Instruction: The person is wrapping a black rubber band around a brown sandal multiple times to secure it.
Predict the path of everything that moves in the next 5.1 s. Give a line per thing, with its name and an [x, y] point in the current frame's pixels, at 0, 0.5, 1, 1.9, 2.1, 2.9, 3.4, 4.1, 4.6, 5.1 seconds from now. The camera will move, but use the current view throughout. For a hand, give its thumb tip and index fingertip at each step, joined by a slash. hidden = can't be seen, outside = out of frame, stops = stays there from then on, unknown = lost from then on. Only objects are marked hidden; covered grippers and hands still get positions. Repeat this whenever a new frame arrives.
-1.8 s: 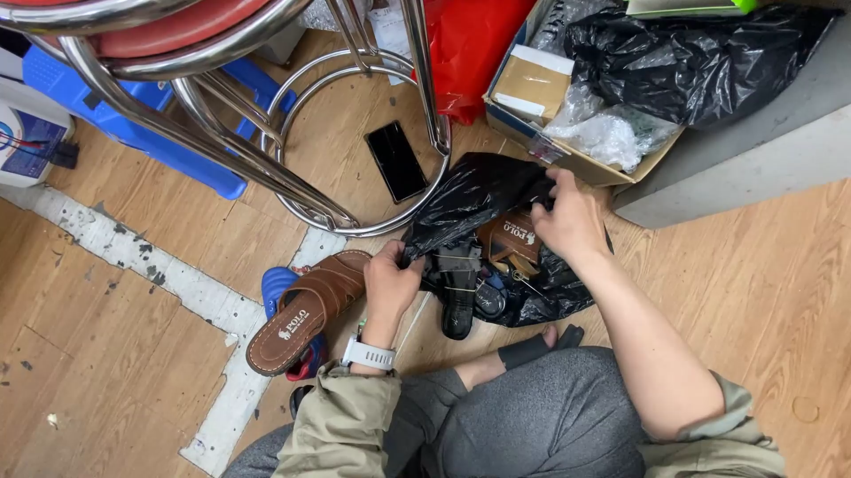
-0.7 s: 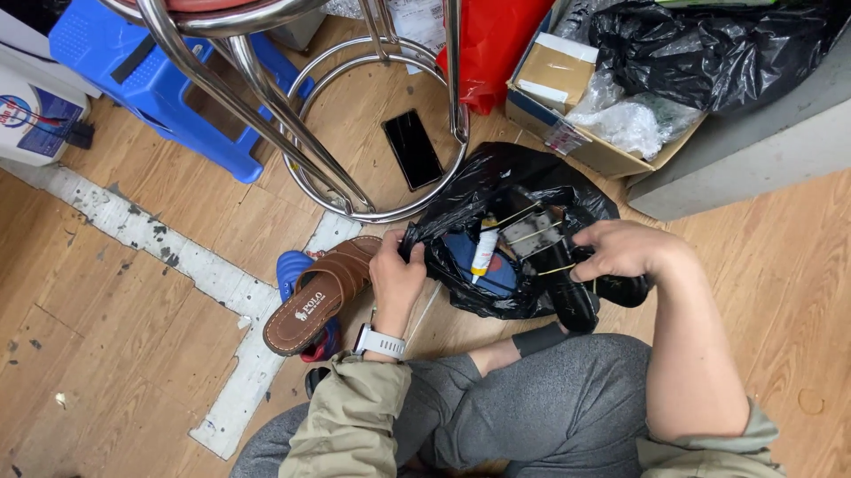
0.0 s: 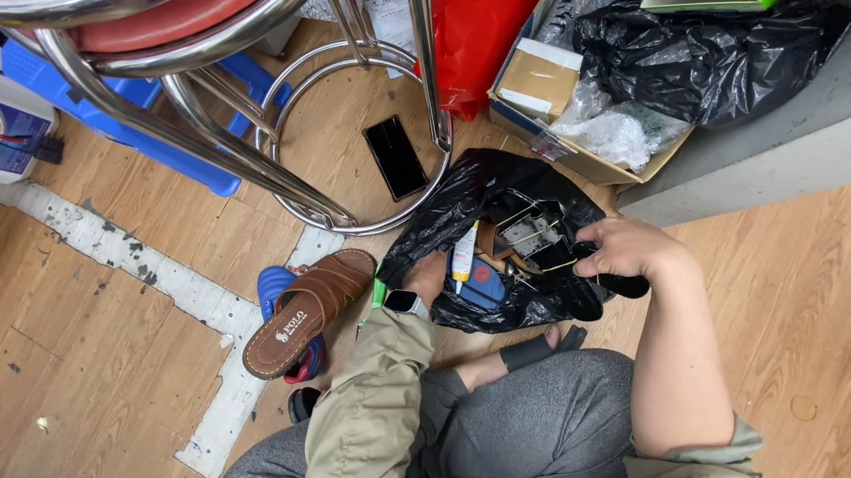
black sandal with grey patterned strap: [601, 259] [627, 261] [628, 263] [624, 272] [638, 281] [528, 318] [544, 229] [388, 302] [352, 325] [364, 328]
black sandal with grey patterned strap: [545, 248] [573, 244] [573, 244] [575, 258] [584, 263] [463, 282] [463, 296] [470, 280] stops
black plastic bag holding shoes: [495, 235] [499, 239] [497, 241] [499, 240] [504, 239] [517, 243] stops
yellow and white glue tube: [464, 252] [464, 282] [495, 340] stops
long black rubber band: hidden hidden hidden hidden hidden hidden hidden hidden [402, 380] [369, 356]
brown Polo sandal: [489, 239] [511, 234] [514, 236] [503, 239] [519, 245] stops
left hand: [445, 260]/[453, 247] [447, 265]/[448, 260] [446, 279]/[449, 277] [464, 259]/[458, 253] [470, 270]/[480, 253] [508, 323]/[469, 336] [483, 333]/[469, 330] [400, 338]/[409, 316] [341, 353]/[366, 352] [350, 346]/[383, 360]
right hand: [571, 264]/[577, 239] [608, 270]/[614, 240] [609, 270]/[614, 237] [606, 280]/[613, 247] [616, 287]/[622, 258] [513, 316]/[514, 302] [570, 284]/[563, 244] [422, 387]/[414, 335] [412, 369]/[429, 387] [376, 361]/[372, 361]

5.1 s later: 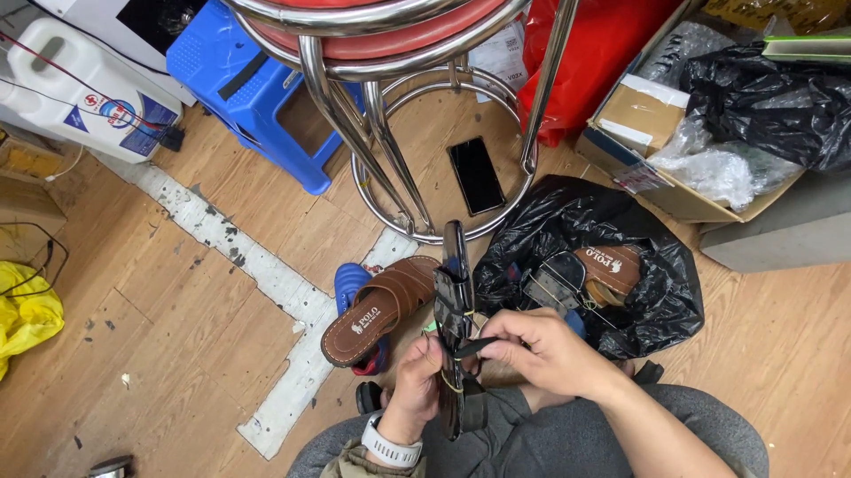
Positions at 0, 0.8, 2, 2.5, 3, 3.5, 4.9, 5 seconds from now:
black sandal with grey patterned strap: [453, 325] [453, 323] [389, 298] [421, 312] [421, 309] [443, 320] [438, 327] [436, 332]
long black rubber band: [473, 347] [461, 360] [452, 335] [445, 346] [469, 374] [449, 351] [466, 376] [465, 378]
left hand: [440, 340]/[468, 359] [428, 332]/[453, 336] [365, 312]/[393, 327] [404, 337]/[407, 364] [401, 329]/[405, 352] [473, 376]/[450, 324] [420, 338]/[438, 346] [415, 338]/[463, 373]
right hand: [481, 352]/[475, 353] [464, 371]/[488, 381] [762, 367]/[767, 328] [450, 360]/[465, 367] [479, 379]/[512, 394] [463, 355]/[473, 354] [481, 386]/[493, 405] [490, 369]/[480, 374]

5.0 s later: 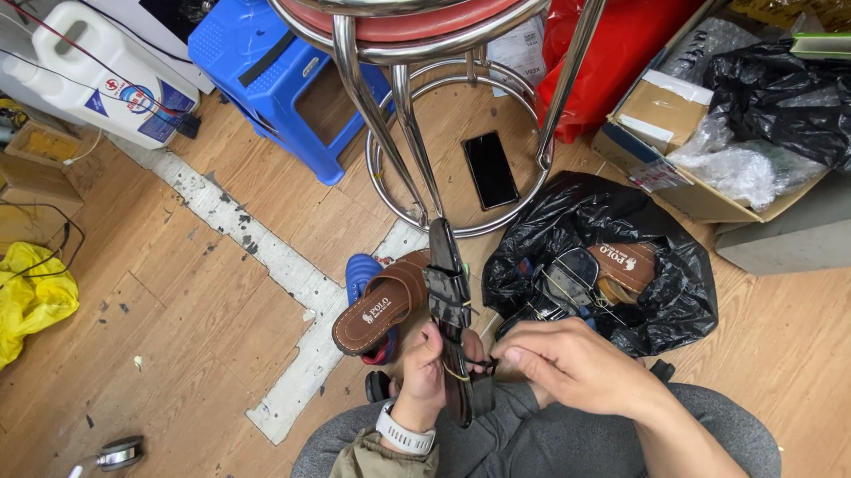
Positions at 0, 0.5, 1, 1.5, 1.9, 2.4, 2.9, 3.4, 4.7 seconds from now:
black sandal with grey patterned strap: [451, 319] [459, 329] [468, 327] [467, 336] [468, 334] [468, 333] [468, 333] [464, 333] [451, 325]
long black rubber band: [481, 362] [472, 348] [479, 349] [483, 357] [480, 356] [478, 356] [478, 355] [475, 358] [482, 333]
left hand: [430, 323]/[476, 360] [458, 340]/[480, 336] [465, 345]/[472, 332] [459, 358]/[475, 338] [463, 352]/[473, 337] [462, 349]/[472, 323] [462, 348]/[472, 325] [459, 347]/[469, 323] [445, 335]/[461, 329]
right hand: [507, 353]/[495, 359] [478, 362]/[475, 349] [481, 353]/[490, 357] [498, 363]/[501, 371] [489, 358]/[484, 366] [487, 363]/[492, 364] [484, 364]/[489, 363] [481, 365]/[493, 366] [474, 366]/[479, 352]

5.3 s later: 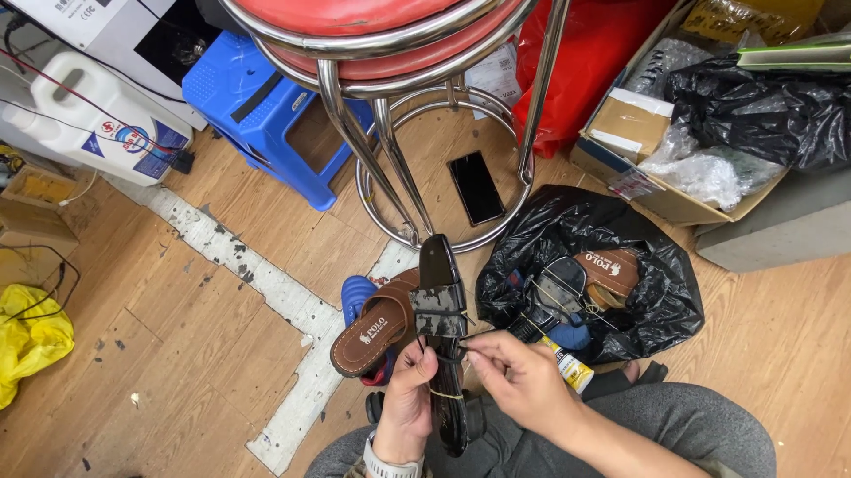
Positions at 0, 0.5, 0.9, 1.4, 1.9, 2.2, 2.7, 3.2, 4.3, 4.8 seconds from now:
black sandal with grey patterned strap: [443, 339] [458, 345] [455, 339] [455, 343] [460, 347] [446, 338] [458, 350] [417, 338] [370, 329] [439, 332]
long black rubber band: [463, 343] [473, 366] [465, 359] [459, 358] [491, 343] [471, 348] [487, 370] [503, 352] hidden [467, 355]
left hand: [436, 352]/[452, 343] [451, 358]/[461, 347] [444, 348]/[461, 329] [446, 350]/[459, 339] [447, 352]/[464, 340] [433, 341]/[447, 338] [443, 359]/[457, 343] [410, 349]/[418, 328] [362, 342]/[368, 322] [431, 341]/[438, 335]
right hand: [470, 362]/[465, 347] [476, 369]/[472, 364] [477, 364]/[484, 363] [471, 366]/[472, 363] [502, 343]/[501, 351] [489, 351]/[477, 353] [503, 377]/[519, 390] [575, 351]/[612, 368] unknown

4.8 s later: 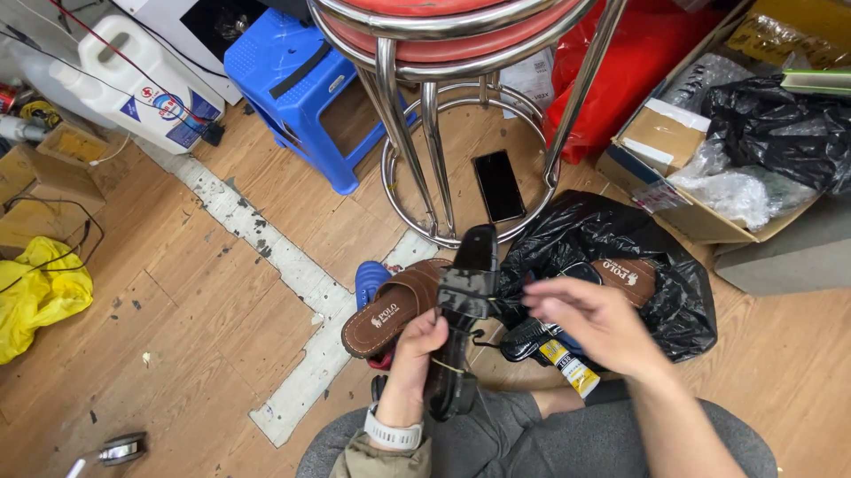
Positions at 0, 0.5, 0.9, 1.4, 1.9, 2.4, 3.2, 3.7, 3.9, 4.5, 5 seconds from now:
black sandal with grey patterned strap: [460, 319] [378, 307] [479, 339] [484, 320] [476, 311] [472, 310] [481, 311] [496, 310] stops
long black rubber band: [485, 344] [451, 328] [502, 358] [516, 346] [480, 335] stops
left hand: [452, 326]/[458, 322] [358, 303]/[395, 301] [465, 334]/[497, 347] [489, 368]/[511, 340] [487, 369]/[486, 315] [482, 372]/[472, 316] [487, 353]/[483, 322] [485, 345]/[489, 320] [486, 345]/[492, 324] [493, 349]/[476, 347] [477, 342]/[476, 338]
right hand: [546, 311]/[529, 289] [505, 344]/[492, 340] [488, 333]/[471, 303] [503, 307]/[506, 268] [486, 332]/[488, 331] [483, 351]/[480, 344] [491, 342]/[483, 334] [494, 339]/[501, 336] [501, 343]/[508, 341] [501, 342]/[504, 342] [500, 344]/[500, 345]

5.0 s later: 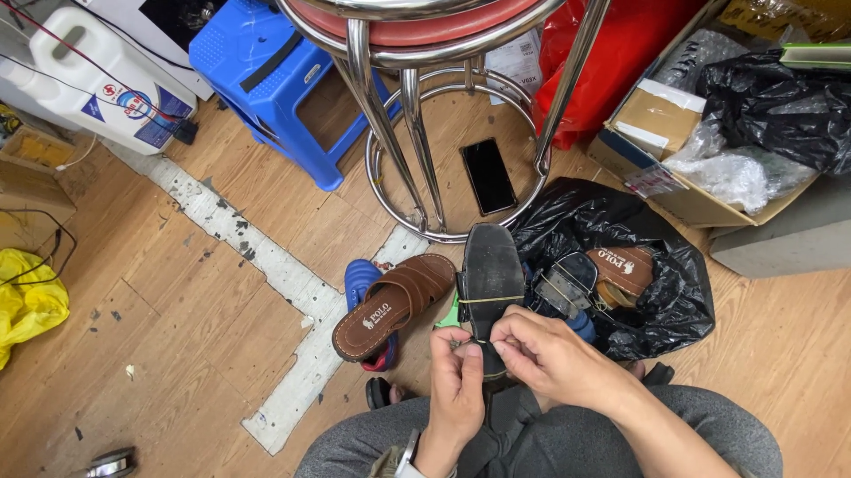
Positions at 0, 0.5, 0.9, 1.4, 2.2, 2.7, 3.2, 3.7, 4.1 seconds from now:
left hand: [472, 347]/[471, 342] [472, 347]/[474, 344] [479, 348]/[477, 345] [469, 352]/[474, 337] [482, 357]/[476, 347] [486, 354]/[476, 346] [490, 352]/[482, 333] stops
right hand: [496, 349]/[497, 350] [493, 345]/[492, 345] [491, 346]/[495, 349] [495, 347]/[491, 344] [489, 350]/[484, 344] [491, 350]/[487, 343] [493, 353]/[502, 354] [502, 360]/[493, 339] [514, 343]/[510, 331]

